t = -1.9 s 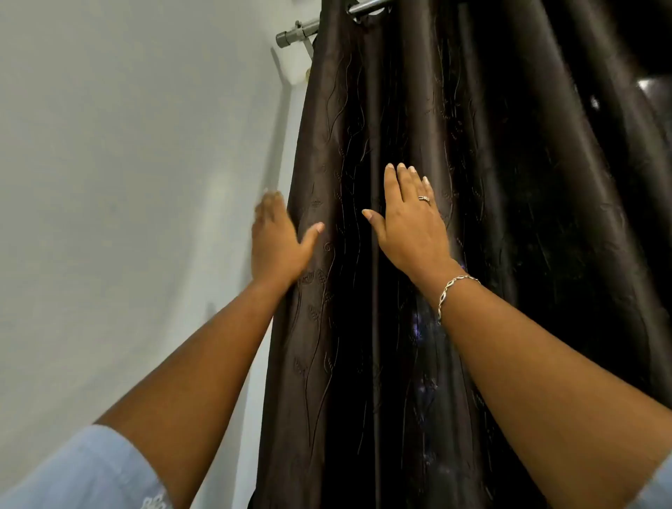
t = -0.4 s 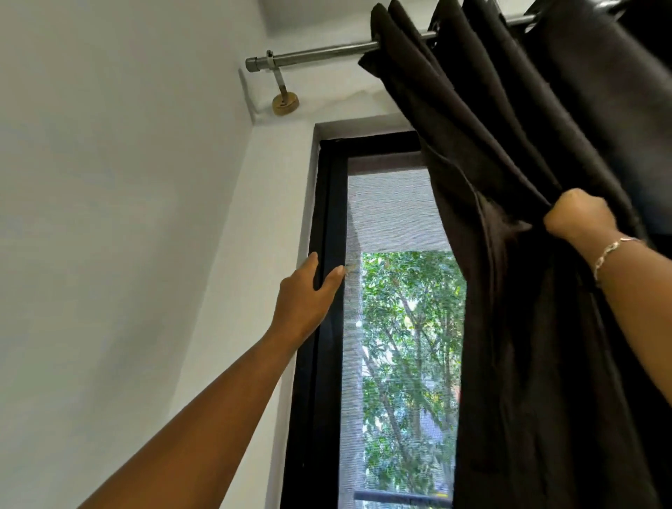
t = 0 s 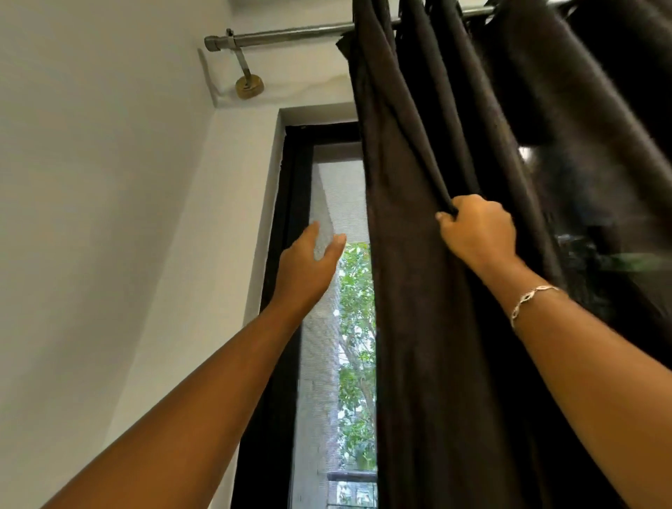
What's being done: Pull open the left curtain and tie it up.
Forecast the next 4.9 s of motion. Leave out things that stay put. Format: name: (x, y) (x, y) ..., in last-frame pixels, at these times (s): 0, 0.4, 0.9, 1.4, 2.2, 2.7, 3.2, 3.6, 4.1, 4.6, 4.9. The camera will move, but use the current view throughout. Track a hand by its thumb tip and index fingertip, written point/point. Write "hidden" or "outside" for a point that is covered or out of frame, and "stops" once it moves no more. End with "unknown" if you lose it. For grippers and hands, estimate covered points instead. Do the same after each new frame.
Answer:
dark brown curtain: (446, 252) (419, 266) (440, 269) (430, 274) (306, 265) (379, 269) (415, 272) (438, 258) (392, 244) (343, 239) (386, 242)
left hand: (343, 233)/(318, 215) (369, 206)/(361, 218) (421, 263)/(391, 250) (354, 273)/(349, 262) (215, 240)/(234, 220) (299, 252)/(302, 237) (370, 230)/(321, 226) (385, 229)/(333, 222) (279, 213)/(276, 227) (230, 211)/(250, 233) (292, 204)/(301, 229)
right hand: (442, 210)/(454, 215) (382, 186)/(376, 226) (409, 244)/(430, 228) (438, 253)/(427, 220) (254, 209)/(248, 200) (307, 191)/(316, 227) (446, 201)/(467, 157) (459, 226)/(457, 215) (315, 214)/(311, 207) (258, 207)/(248, 207) (291, 183)/(305, 215)

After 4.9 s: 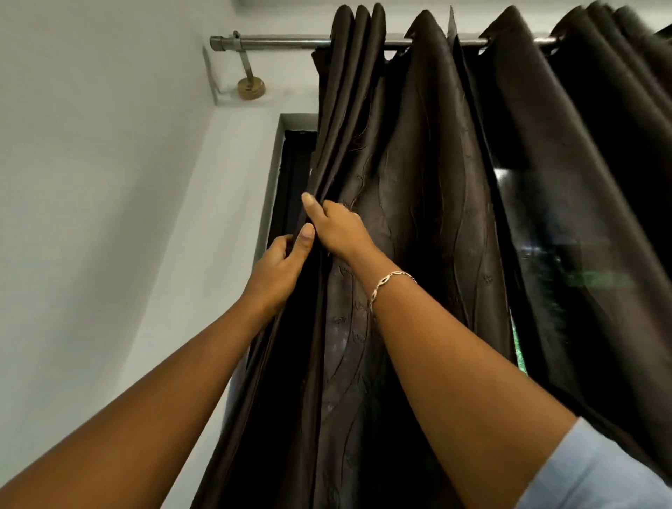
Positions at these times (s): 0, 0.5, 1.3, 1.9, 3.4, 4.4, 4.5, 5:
dark brown curtain: (388, 257) (412, 268) (343, 254) (238, 256) (305, 478) (318, 483) (322, 490) (321, 498)
left hand: (312, 221)/(311, 240) (365, 245)/(327, 244) (289, 281)/(301, 259) (193, 240)/(215, 210) (300, 502)/(287, 436) outside outside outside
right hand: (305, 198)/(314, 226) (472, 198)/(504, 171) (373, 213)/(370, 211) (233, 197)/(237, 195) (330, 424)/(343, 355) outside outside outside

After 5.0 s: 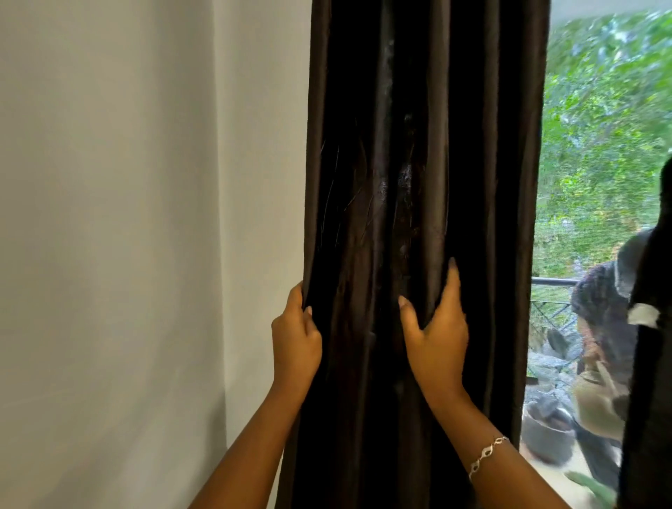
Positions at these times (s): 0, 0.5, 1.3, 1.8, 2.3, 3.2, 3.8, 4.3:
dark brown curtain: (415, 247) (402, 250) (405, 257) (407, 287) (397, 299) (406, 291) (384, 264) (390, 264)
left hand: (309, 303)/(309, 276) (344, 310)/(341, 273) (328, 302)/(336, 301) (323, 302)/(327, 308) (352, 311)/(362, 329) (354, 324)/(359, 354) (409, 347)/(380, 302) (455, 315)/(409, 343)
right hand: (402, 297)/(449, 258) (333, 321)/(324, 311) (389, 349)/(411, 298) (385, 342)/(401, 293) (347, 331)/(358, 295) (446, 372)/(453, 295) (378, 369)/(371, 332) (401, 384)/(376, 348)

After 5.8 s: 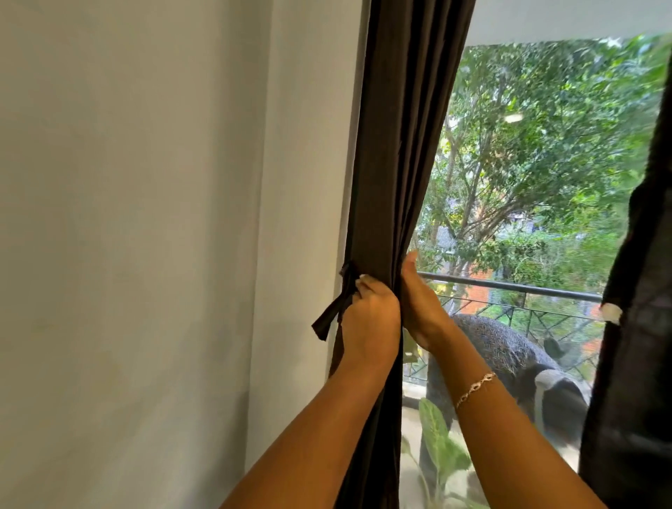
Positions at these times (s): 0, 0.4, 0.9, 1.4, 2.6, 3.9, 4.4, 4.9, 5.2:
dark brown curtain: (383, 241) (397, 250) (402, 251) (406, 252) (384, 245) (399, 243) (399, 250) (406, 247) (396, 233)
brown fabric tie strap: (336, 304) (355, 273) (360, 279) (371, 288) (401, 290) (401, 303) (398, 298) (400, 292) (389, 280)
left hand: (378, 291)/(359, 264) (373, 283)/(364, 284) (369, 273)/(361, 277) (380, 268)/(392, 283) (391, 278)/(380, 272) (404, 281)/(392, 287) (392, 293)/(406, 300) (406, 304)/(416, 302) (392, 289)/(388, 282)
right hand: (392, 252)/(365, 265) (394, 272)/(390, 273) (398, 276)/(393, 271) (395, 292)/(387, 287) (402, 293)/(401, 310) (386, 318)/(384, 335) (404, 339)/(403, 324) (422, 275)/(410, 281) (402, 255)/(395, 262)

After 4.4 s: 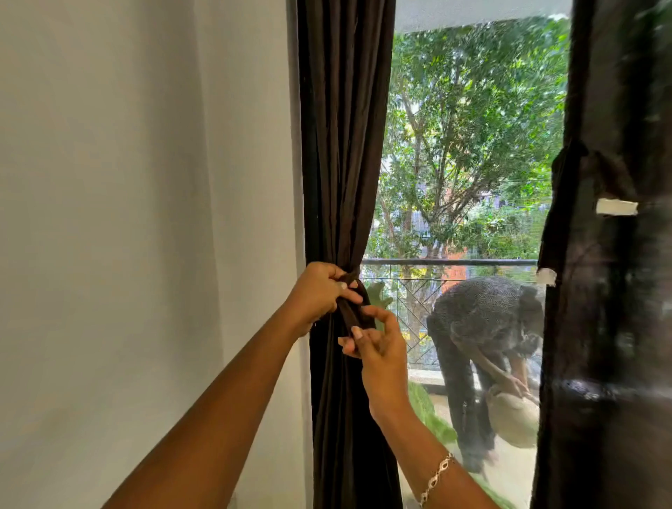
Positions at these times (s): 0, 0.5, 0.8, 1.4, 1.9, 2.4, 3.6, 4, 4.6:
dark brown curtain: (341, 241) (347, 238) (338, 226) (336, 223) (337, 242) (344, 243) (349, 250) (353, 176) (397, 304)
brown fabric tie strap: (352, 289) (353, 283) (342, 272) (341, 272) (345, 297) (346, 295) (356, 278) stops
left hand: (341, 284)/(355, 290) (353, 294)/(364, 290) (340, 281)/(336, 275) (343, 290)/(338, 286) (335, 283)/(337, 302) (337, 289)/(343, 288) (348, 379)/(344, 399) (357, 344)/(342, 323) (395, 279)/(346, 173)
right hand: (357, 328)/(354, 313) (363, 263)/(355, 271) (345, 246)/(341, 254) (332, 233)/(336, 255) (363, 288)/(359, 288) (352, 306)/(354, 308) (330, 345)/(339, 350) (340, 331)/(351, 330) (382, 233)/(425, 187)

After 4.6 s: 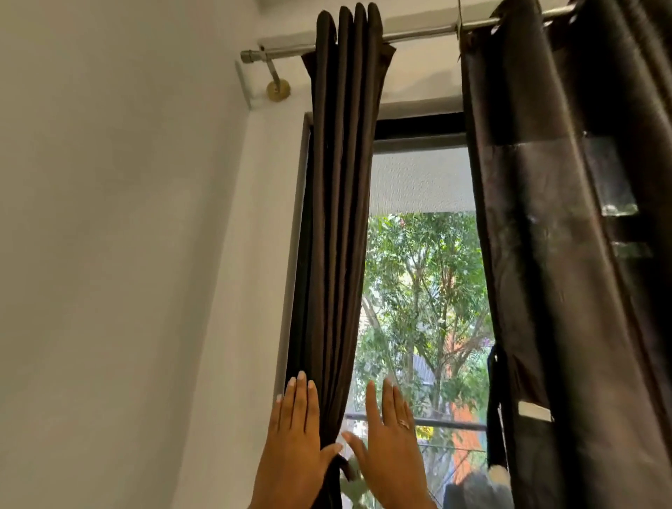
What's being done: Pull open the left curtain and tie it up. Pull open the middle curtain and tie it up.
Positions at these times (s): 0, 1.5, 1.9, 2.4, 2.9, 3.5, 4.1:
dark brown curtain: (578, 262) (578, 262) (578, 262) (578, 262) (637, 334) (532, 264) (481, 259)
left hand: (352, 470)/(310, 366) outside outside (644, 471)/(604, 392) (519, 299)/(484, 268) (403, 286)/(401, 278) (349, 288)/(356, 283)
right hand: (341, 418)/(381, 374) outside outside (659, 446)/outside (582, 282)/(619, 256) (444, 269)/(446, 236) (354, 276)/(363, 258)

